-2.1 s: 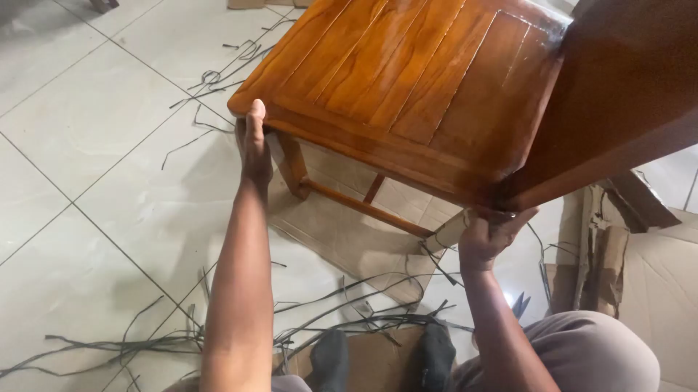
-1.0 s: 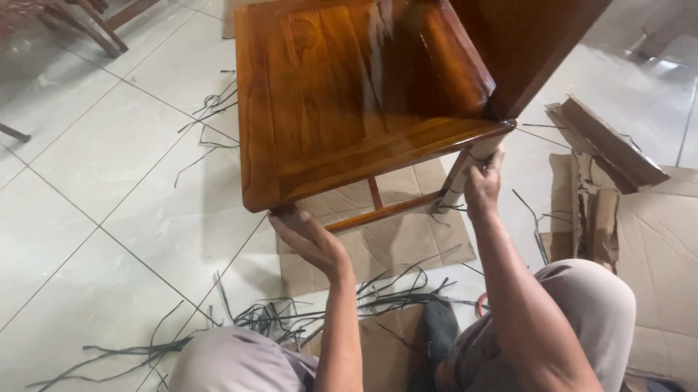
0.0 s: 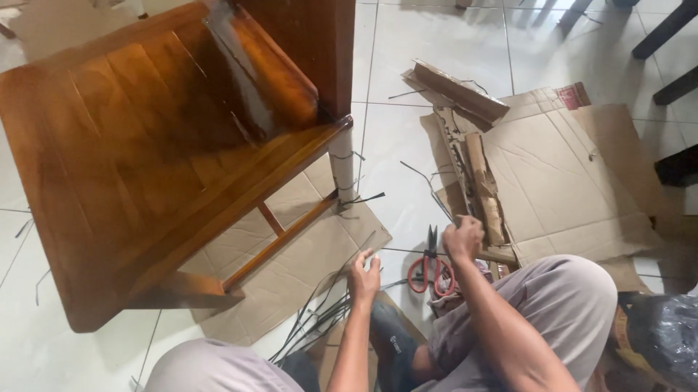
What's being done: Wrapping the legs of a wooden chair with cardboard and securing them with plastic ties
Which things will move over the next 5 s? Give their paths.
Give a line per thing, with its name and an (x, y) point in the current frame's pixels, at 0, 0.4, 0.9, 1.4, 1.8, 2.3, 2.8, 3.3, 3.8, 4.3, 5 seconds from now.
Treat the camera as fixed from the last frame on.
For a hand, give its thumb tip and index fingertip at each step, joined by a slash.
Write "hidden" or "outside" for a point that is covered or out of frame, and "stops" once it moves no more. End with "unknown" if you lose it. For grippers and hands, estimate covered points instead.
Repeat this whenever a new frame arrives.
curled cardboard strip: (485, 191) (480, 197) (437, 203) (361, 236) (334, 258) (286, 288) (278, 275) (274, 266) (272, 256) stops
left hand: (377, 259)/(374, 252) (383, 262)/(380, 254) (382, 253)/(381, 246) (343, 272)/(345, 259) (299, 289)/(306, 281) (260, 317)/(271, 315) (263, 311)/(250, 317) (250, 299)/(250, 305) (270, 285)/(263, 285) (272, 269)/(265, 252) (274, 262)/(269, 254)
right hand: (450, 229)/(453, 220) (479, 238)/(479, 233) (402, 250)/(398, 238) (350, 291)/(346, 283) (366, 258)/(363, 240) (309, 275)/(308, 269) (297, 260)/(299, 257) (295, 255)/(296, 254) (297, 239)/(293, 236) (300, 249)/(290, 235) (301, 246)/(291, 236)

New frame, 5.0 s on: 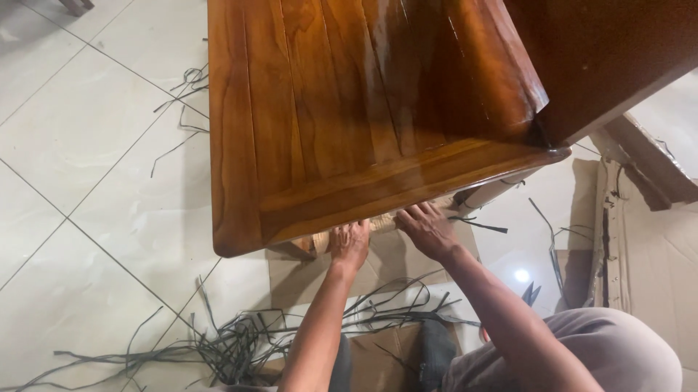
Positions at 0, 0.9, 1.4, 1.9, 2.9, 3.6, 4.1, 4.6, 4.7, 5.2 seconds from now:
left hand: (366, 230)/(364, 221) (376, 240)/(365, 224) (377, 238)/(370, 226) (373, 231)/(369, 225) (377, 239)/(368, 233) (377, 226)/(368, 218) (392, 234)/(368, 225) (392, 236)/(369, 226) (392, 235)/(368, 227) (381, 238)/(365, 220)
right hand: (401, 228)/(398, 215) (405, 228)/(404, 213) (409, 234)/(401, 214) (403, 231)/(400, 218) (398, 228)/(401, 221) (396, 225)/(396, 213) (411, 228)/(417, 221) (427, 213)/(425, 210) (425, 213)/(422, 212) (425, 221)/(426, 218)

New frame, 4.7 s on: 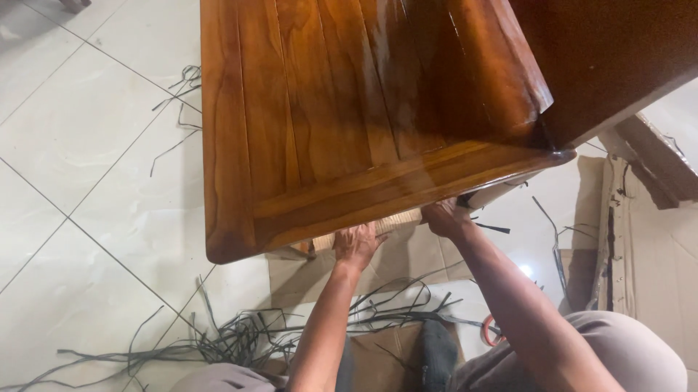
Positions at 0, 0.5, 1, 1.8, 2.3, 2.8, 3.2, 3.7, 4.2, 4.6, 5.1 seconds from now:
short black plastic tie: hidden hidden hidden (374, 291) (372, 302) (372, 303) (375, 297) (390, 263) (442, 242) (440, 228) (433, 222)
left hand: (392, 235)/(369, 227) (382, 238)/(366, 220) (367, 239)/(353, 216) (344, 290)/(341, 291) (357, 300)/(357, 303) (358, 313)/(358, 305) (367, 298)/(366, 291) (374, 252)/(373, 246) (422, 230)/(428, 215) (422, 229)/(431, 212) (430, 220)/(425, 211)
right hand: (426, 213)/(424, 211) (426, 220)/(428, 217) (409, 246)/(410, 243) (404, 292)/(404, 290) (390, 316)/(389, 313) (391, 318)/(388, 313) (386, 310)/(383, 305) (406, 274)/(411, 287) (449, 259)/(449, 265) (445, 228)/(440, 227) (438, 216)/(433, 225)

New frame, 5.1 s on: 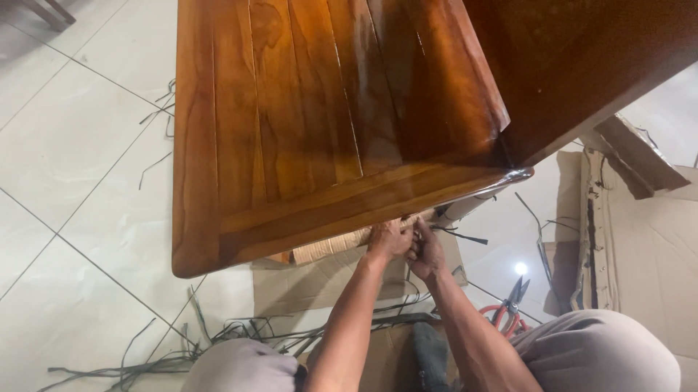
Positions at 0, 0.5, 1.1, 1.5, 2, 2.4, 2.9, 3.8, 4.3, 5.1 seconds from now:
left hand: (411, 225)/(407, 216) (411, 215)/(403, 215) (418, 218)/(417, 217) (420, 228)/(420, 224) (415, 229)/(421, 224) (419, 228)/(420, 226) (417, 227)/(419, 224) (405, 213)/(409, 215) (414, 220)/(412, 226) (410, 219)/(411, 221)
right hand: (420, 220)/(416, 229) (415, 218)/(412, 230) (420, 233)/(422, 244) (419, 239)/(424, 237) (419, 236)/(417, 237) (424, 233)/(425, 230) (427, 230)/(427, 227) (417, 234)/(413, 233) (418, 235)/(417, 233) (420, 230)/(421, 234)

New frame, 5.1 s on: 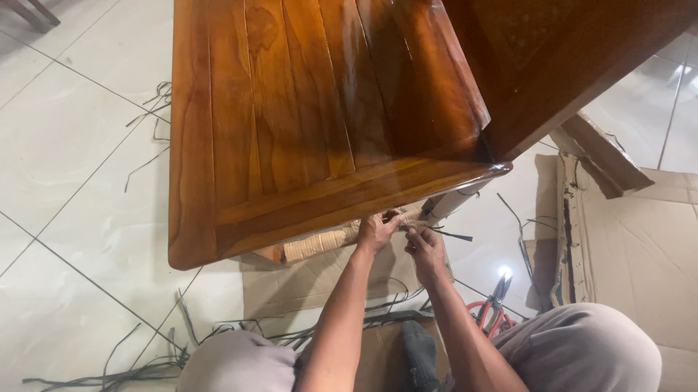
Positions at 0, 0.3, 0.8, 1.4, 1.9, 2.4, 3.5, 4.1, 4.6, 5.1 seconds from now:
left hand: (400, 218)/(401, 220) (401, 206)/(386, 217) (394, 213)/(393, 222) (394, 216)/(403, 212) (408, 213)/(400, 207) (392, 223)/(398, 217) (392, 222)/(406, 217) (389, 224)/(401, 219) (394, 221)/(400, 216) (407, 224)/(399, 230)

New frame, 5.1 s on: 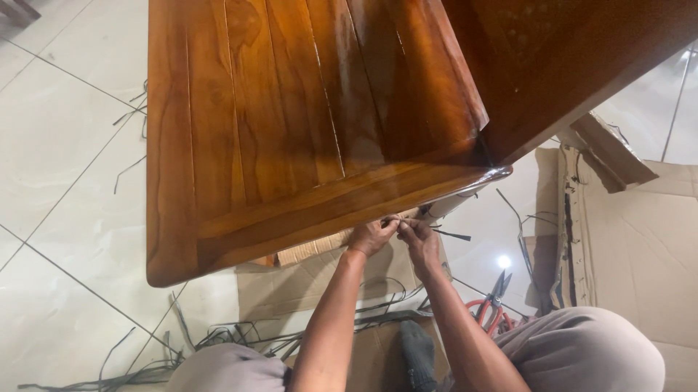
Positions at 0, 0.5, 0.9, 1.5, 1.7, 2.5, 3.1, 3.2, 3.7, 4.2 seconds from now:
curled cardboard strip: (345, 237) (345, 237) (345, 237) (339, 235) (336, 236) (333, 224) stops
long black plastic tie: hidden hidden hidden (389, 283) (365, 279) (330, 291) (309, 287) (298, 276) (302, 268) (310, 259)
left hand: (402, 224)/(394, 229) (401, 218)/(387, 232) (396, 223)/(391, 220) (367, 234)/(376, 227) (330, 251)/(338, 245) (307, 313)/(310, 304) (320, 291)/(320, 293) (306, 287)/(305, 289) (266, 290)/(270, 289) (246, 284)/(254, 292)
right hand: (402, 225)/(401, 225) (399, 238)/(400, 240) (399, 245)/(398, 251) (389, 284)/(391, 288) (370, 289)/(371, 293) (343, 299)/(336, 291) (318, 288)/(309, 283) (320, 280)/(315, 273) (331, 256)/(323, 261) (370, 234)/(366, 239)

